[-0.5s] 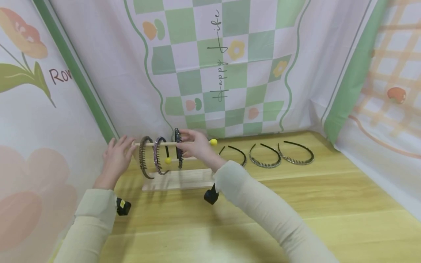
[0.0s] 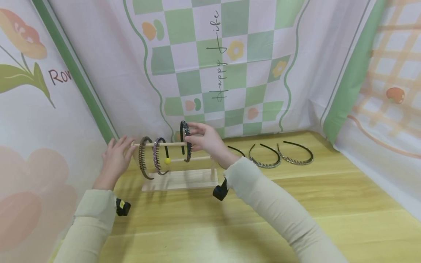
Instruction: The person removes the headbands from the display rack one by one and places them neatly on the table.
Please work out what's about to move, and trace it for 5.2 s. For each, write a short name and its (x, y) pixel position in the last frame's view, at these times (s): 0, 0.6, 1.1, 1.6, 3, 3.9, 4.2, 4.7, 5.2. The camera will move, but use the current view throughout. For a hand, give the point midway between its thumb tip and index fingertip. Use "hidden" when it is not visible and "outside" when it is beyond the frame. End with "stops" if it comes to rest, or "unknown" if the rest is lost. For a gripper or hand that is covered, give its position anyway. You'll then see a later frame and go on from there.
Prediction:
black toothed headband: (186, 140) (198, 135) (211, 134) (223, 135) (232, 175) (242, 195) stops
right hand: (195, 130) (210, 125) (224, 124) (236, 130) (252, 180) (257, 200) (255, 197) (254, 187) (250, 161)

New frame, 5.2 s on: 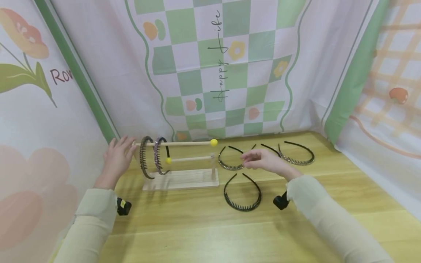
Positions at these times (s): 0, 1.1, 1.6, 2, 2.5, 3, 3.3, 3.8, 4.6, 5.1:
pink-purple beaded headband: (160, 156) (160, 156) (160, 156) (160, 156) (160, 156) (160, 156) (159, 155) (161, 157) (168, 149) (176, 143)
right hand: (251, 161) (221, 141) (205, 140) (192, 142) (178, 151) (171, 157) (166, 158) (165, 159) (172, 148) (182, 141)

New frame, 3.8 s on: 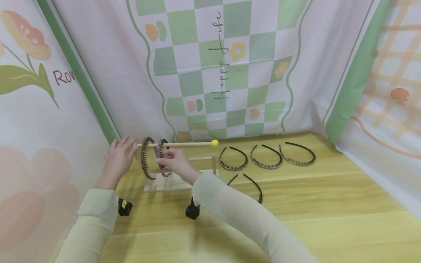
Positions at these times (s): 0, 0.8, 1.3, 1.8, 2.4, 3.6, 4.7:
pink-purple beaded headband: (162, 157) (169, 149) (177, 144) (188, 139) (206, 135) (239, 137) (264, 158)
right hand: (166, 159) (174, 149) (183, 141) (195, 137) (213, 132) (248, 137) (284, 160)

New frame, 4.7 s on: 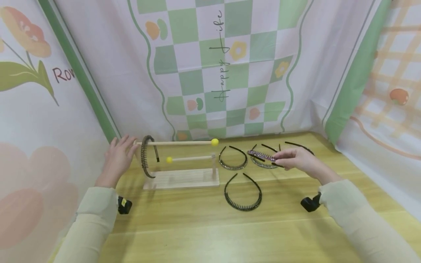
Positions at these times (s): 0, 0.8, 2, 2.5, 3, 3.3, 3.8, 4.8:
pink-purple beaded headband: (264, 158) (276, 178) (286, 190) stops
right hand: (283, 160) (298, 182) (300, 185) (299, 176) (287, 151) (267, 138) (227, 127) (173, 143)

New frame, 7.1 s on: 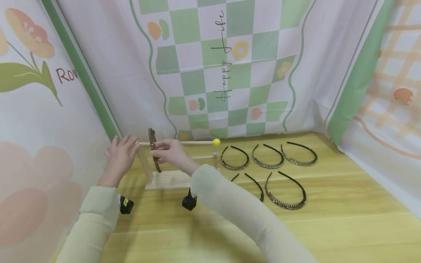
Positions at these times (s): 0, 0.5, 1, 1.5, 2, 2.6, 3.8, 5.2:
brown toothed headband: (154, 150) (157, 140) (176, 134) (201, 123) (231, 116) (265, 123) (295, 148) (319, 179)
right hand: (161, 150) (167, 142) (193, 139) (221, 131) (253, 126) (288, 133) (321, 156) (348, 181)

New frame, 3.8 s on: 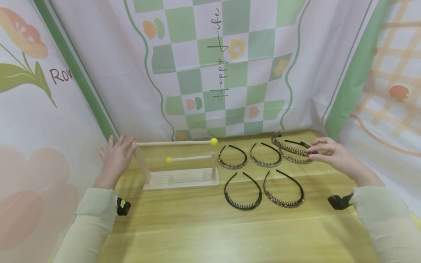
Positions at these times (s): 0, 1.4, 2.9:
brown toothed headband: (292, 147) (317, 177) (325, 187)
right hand: (318, 154) (345, 179) (349, 182)

